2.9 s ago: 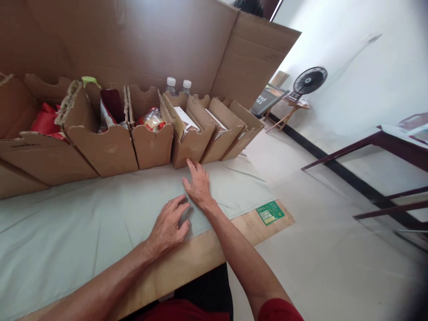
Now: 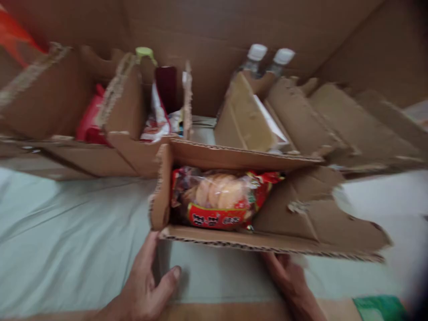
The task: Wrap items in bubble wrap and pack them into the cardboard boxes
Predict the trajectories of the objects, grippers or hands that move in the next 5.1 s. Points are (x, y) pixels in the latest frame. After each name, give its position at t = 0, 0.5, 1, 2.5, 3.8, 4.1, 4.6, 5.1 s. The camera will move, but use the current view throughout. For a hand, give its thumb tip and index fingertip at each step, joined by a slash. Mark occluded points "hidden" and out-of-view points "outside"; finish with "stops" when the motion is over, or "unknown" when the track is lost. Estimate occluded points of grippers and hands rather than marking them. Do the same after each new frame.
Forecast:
cardboard box with red cracker packet: (244, 201) (232, 202) stops
bubble wrap sheet: hidden outside outside outside (114, 297) outside (121, 305) (125, 292)
left hand: (171, 261)/(165, 226) (94, 279)/(114, 256) outside outside/(97, 275) outside/(110, 311) outside outside/(104, 300) (104, 314)/(110, 293)

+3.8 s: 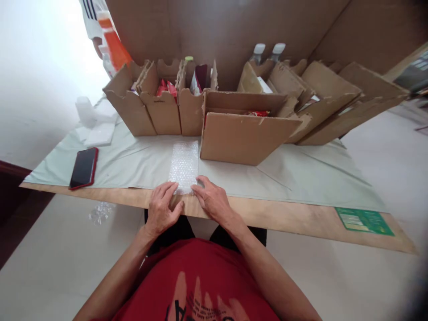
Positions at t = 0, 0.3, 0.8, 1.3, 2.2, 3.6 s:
bubble wrap sheet: (184, 168) (185, 170) (188, 169) (188, 169) (188, 168) (231, 179)
left hand: (179, 198)/(179, 183) (175, 196)/(169, 174) (174, 183)/(173, 182) (177, 181)/(176, 180) (178, 178)/(180, 172) (202, 155)/(203, 127)
right hand: (197, 191)/(189, 191) (198, 188)/(191, 189) (197, 198)/(193, 177) (197, 182)/(194, 174) (199, 176)/(198, 173) (240, 177)/(240, 176)

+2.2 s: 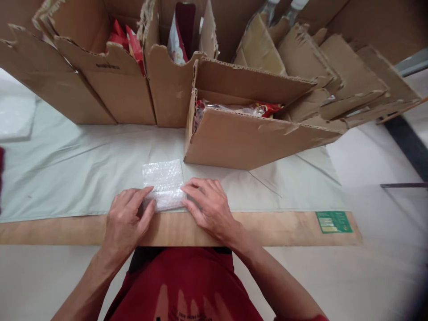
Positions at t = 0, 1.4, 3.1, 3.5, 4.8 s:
cardboard box with red cracker packet: (247, 120) (247, 120) (237, 129) (164, 125) (227, 159)
bubble wrap sheet: (164, 187) (226, 217) (275, 136) stops
left hand: (151, 198)/(153, 188) (187, 177)/(188, 133) (211, 155)/(192, 118) (177, 176)/(148, 128) (194, 186)/(174, 157)
right hand: (181, 196)/(179, 189) (244, 213)/(243, 210) (289, 159)/(286, 142) unknown

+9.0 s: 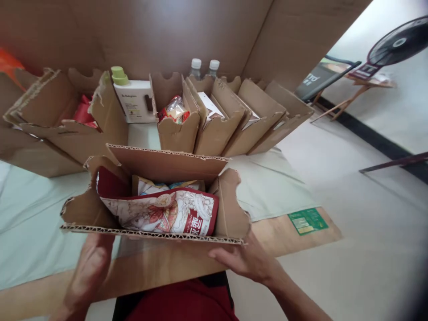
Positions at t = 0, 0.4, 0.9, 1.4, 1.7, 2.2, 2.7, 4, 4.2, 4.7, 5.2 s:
cardboard box with maroon and white bag: (160, 201) (180, 156) (170, 151) stops
bubble wrap sheet: hidden hidden outside (3, 182) (86, 213) (132, 227) (134, 226) (159, 217) (163, 219) (165, 223) (161, 223)
right hand: (211, 245)/(216, 200) (209, 183)/(210, 175) (209, 190)/(211, 185) (211, 187)/(212, 182) (199, 210)/(197, 201) (179, 221)/(171, 218) (165, 236)/(162, 242) (199, 227)/(192, 211) (233, 227)/(223, 211) (232, 221)/(221, 220) (223, 193)/(220, 188)

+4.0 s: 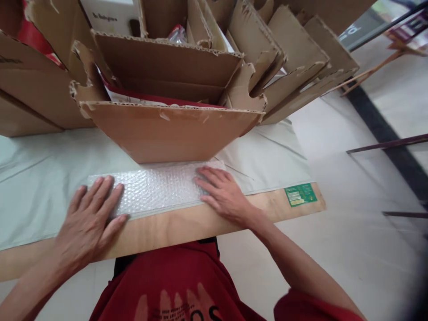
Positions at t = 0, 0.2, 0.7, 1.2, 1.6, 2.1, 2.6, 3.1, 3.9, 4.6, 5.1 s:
bubble wrap sheet: (157, 189) (161, 191) (164, 196) (160, 195) (159, 190) (161, 188) (159, 198) (142, 213) (91, 195) (101, 177) (100, 186)
left hand: (123, 212)/(125, 185) (110, 221)/(114, 197) (108, 222)/(120, 204) (96, 186)/(91, 174) (144, 210)/(142, 183) (124, 204)/(130, 182) (89, 201)/(86, 199) (66, 198)/(71, 190) (89, 258)/(96, 222) (97, 201)/(87, 180) (101, 226)/(101, 213)
right hand: (199, 198)/(193, 182) (234, 199)/(226, 184) (238, 195)/(225, 194) (229, 164)/(226, 160) (179, 188)/(170, 179) (240, 174)/(233, 167) (221, 188)/(217, 184) (213, 215)/(197, 203) (128, 253)/(120, 219) (137, 211)/(125, 210) (128, 211)/(120, 211)

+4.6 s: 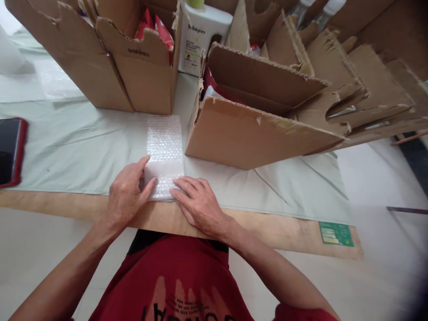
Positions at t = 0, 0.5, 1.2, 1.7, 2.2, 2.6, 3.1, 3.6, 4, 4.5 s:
cardboard box with maroon and white bag: (254, 111) (254, 111) (254, 111) (254, 111) (254, 111) (254, 111) (254, 111) (264, 116) (276, 109) (291, 104)
bubble wrap sheet: (165, 159) (165, 166) (166, 167) (167, 171) (162, 166) (163, 184) (200, 200) hidden (262, 100) (291, 89)
left hand: (151, 178)/(149, 157) (152, 200)/(158, 189) (154, 192)/(159, 179) (156, 192)/(162, 175) (146, 170)/(142, 157) (159, 191)/(159, 179) (178, 194)/(178, 169) (249, 128)/(256, 118) (246, 131)/(256, 121) (238, 126)/(282, 65)
right hand: (180, 198)/(169, 193) (176, 194)/(167, 193) (179, 189)/(172, 183) (178, 187)/(171, 177) (173, 178)/(167, 168) (177, 192)/(172, 185) (211, 210)/(208, 201) outside (276, 105)/(270, 111) (305, 94)/(309, 101)

